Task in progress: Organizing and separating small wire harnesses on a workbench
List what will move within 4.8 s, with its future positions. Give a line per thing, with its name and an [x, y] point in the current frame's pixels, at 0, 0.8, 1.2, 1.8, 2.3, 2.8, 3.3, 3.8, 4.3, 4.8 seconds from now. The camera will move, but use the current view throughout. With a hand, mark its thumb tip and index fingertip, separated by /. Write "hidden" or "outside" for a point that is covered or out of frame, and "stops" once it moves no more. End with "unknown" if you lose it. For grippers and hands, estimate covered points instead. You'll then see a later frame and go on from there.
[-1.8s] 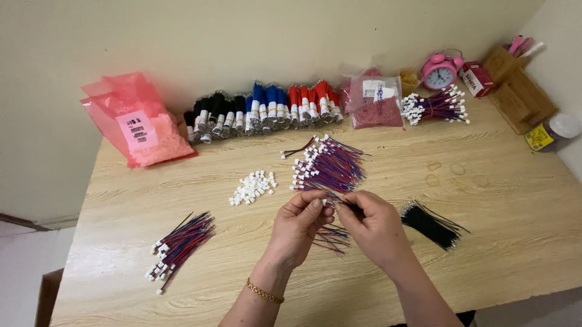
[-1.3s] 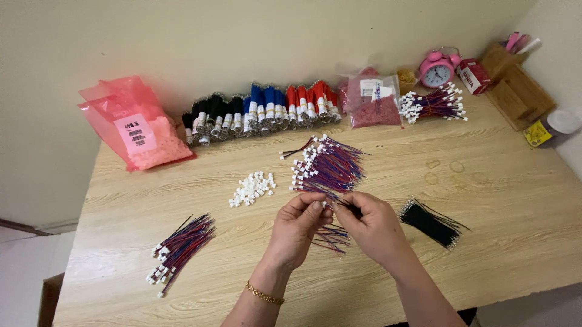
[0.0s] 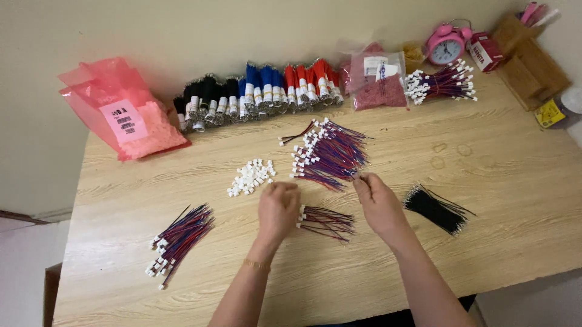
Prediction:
red and blue wire harness with white connector: [314, 184] [321, 185] [331, 188] [332, 193] [331, 196] [330, 197] hidden hidden hidden hidden
red and blue wire harness with white connector: hidden hidden hidden hidden hidden hidden [319, 181] [323, 181] [332, 182] [337, 188]
small bunch of black wires: [362, 179] [352, 189] [354, 194] [352, 200] [350, 200] [342, 198] [352, 182] [353, 192] [357, 191] [355, 197]
left hand: [298, 193]/[298, 189] [314, 187]/[312, 176] [319, 192]/[322, 182] [317, 195]/[321, 189] [317, 198]/[321, 191] [320, 200]/[322, 194] [300, 184]/[297, 176] [304, 181]/[302, 176] [322, 183]/[322, 173] [335, 192]/[335, 187]
right hand: [356, 179]/[355, 184] [341, 191]/[336, 191] [340, 193]/[341, 190] [338, 198]/[338, 194] [335, 200]/[335, 199] [333, 200]/[333, 198] [348, 186]/[348, 186] [343, 192]/[339, 189] [342, 187]/[340, 185] [339, 196]/[337, 191]

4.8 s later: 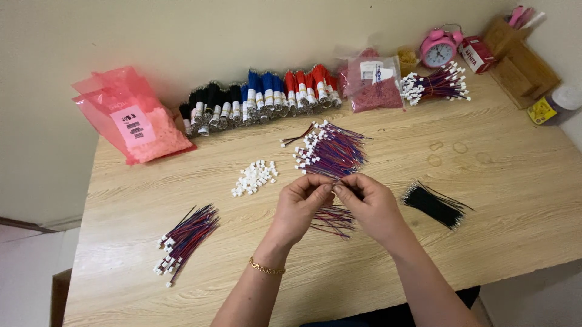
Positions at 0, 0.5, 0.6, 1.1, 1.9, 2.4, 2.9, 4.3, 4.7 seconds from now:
red and blue wire harness with white connector: [336, 183] [334, 187] [334, 186] [331, 188] [323, 206] hidden hidden hidden hidden
red and blue wire harness with white connector: hidden hidden hidden hidden [318, 186] [321, 180] [329, 186] [328, 192] [329, 193]
small bunch of black wires: [353, 191] [352, 191] [352, 191] [350, 191] [333, 202] [342, 190] [347, 193] stops
left hand: [334, 187]/[334, 182] [322, 187]/[326, 179] [321, 188]/[323, 179] [321, 190]/[320, 182] [297, 190]/[295, 183] [312, 185]/[311, 177] [323, 190]/[326, 187] [320, 195]/[320, 182] [322, 197]/[322, 185]
right hand: [338, 190]/[336, 186] [336, 193]/[337, 190] [335, 193]/[336, 192] [335, 195]/[337, 191] [333, 208]/[330, 206] [335, 189]/[332, 184] [334, 192]/[331, 190] [335, 194]/[334, 191] [332, 195]/[335, 193]

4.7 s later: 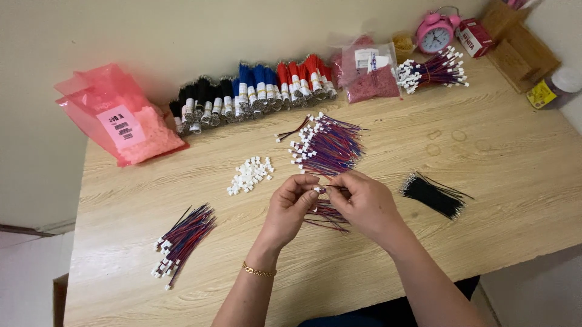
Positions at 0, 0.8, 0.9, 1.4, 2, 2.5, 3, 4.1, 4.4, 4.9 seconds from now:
red and blue wire harness with white connector: hidden hidden hidden hidden [320, 173] [322, 185] [327, 188] [325, 189] [326, 190] [324, 197]
small bunch of black wires: [341, 190] [336, 190] [335, 190] [326, 196] hidden hidden hidden hidden hidden hidden
left hand: [318, 192]/[318, 180] [315, 195]/[318, 190] [316, 196]/[318, 189] [313, 197]/[313, 191] [306, 177]/[304, 174] [315, 186]/[318, 180] [317, 188]/[321, 185] [312, 185]/[319, 182] [314, 187]/[319, 183] [316, 197]/[318, 193]
right hand: [329, 190]/[332, 188] [327, 194]/[329, 191] [326, 195]/[328, 193] [322, 199]/[324, 199] [335, 179]/[339, 179] [325, 192]/[321, 185] [333, 188]/[326, 182] [330, 192]/[330, 192] [330, 191]/[330, 191] [326, 200]/[325, 198]

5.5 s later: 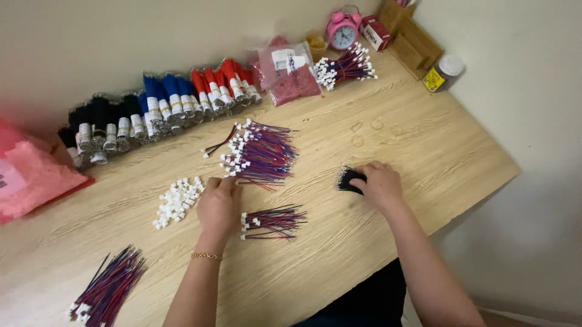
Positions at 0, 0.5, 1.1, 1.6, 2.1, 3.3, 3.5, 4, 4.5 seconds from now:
red and blue wire harness with white connector: [253, 183] [254, 181] [258, 181] [268, 184] [261, 191] [264, 195] [264, 195] [264, 196] [263, 204]
small bunch of black wires: [357, 176] [364, 158] [383, 136] [280, 183] [277, 190] [277, 192] [274, 196] [274, 194] [268, 195]
left hand: [241, 190]/[236, 182] [236, 191]/[233, 182] [235, 189]/[237, 181] [262, 191]/[259, 186] [255, 194]/[255, 192] [253, 198]/[256, 190] [252, 197]/[255, 189] [252, 200]/[255, 193] [254, 207]/[255, 201]
right hand: [351, 180]/[358, 171] [364, 161]/[366, 158] [388, 141]/[384, 140] [277, 186]/[274, 186] [264, 198]/[262, 195] [266, 197]/[269, 188] [264, 202]/[265, 193] [265, 202]/[266, 193] [261, 203]/[264, 198]

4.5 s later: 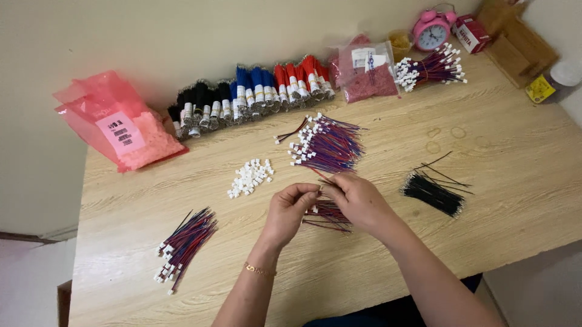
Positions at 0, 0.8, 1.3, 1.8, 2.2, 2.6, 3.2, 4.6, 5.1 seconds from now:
red and blue wire harness with white connector: hidden [317, 170] [323, 179] [325, 185] [326, 183] [327, 185] [328, 184] hidden hidden
small bunch of black wires: [332, 184] [345, 177] [341, 183] [341, 186] [343, 182] [343, 182] [343, 182] [347, 175] [349, 175]
left hand: [316, 194]/[317, 189] [300, 172]/[299, 169] [316, 182]/[317, 174] [319, 187]/[322, 184] [313, 186]/[320, 175] [314, 186]/[321, 176] [314, 185]/[320, 177] [302, 165]/[301, 161] [299, 163]/[301, 157]
right hand: [324, 190]/[327, 187] [341, 179]/[336, 173] [334, 185]/[331, 180] [334, 189]/[331, 184] [330, 182]/[332, 179] [332, 186]/[333, 182] [331, 188]/[333, 182] [337, 177]/[335, 171] [338, 174]/[336, 173]

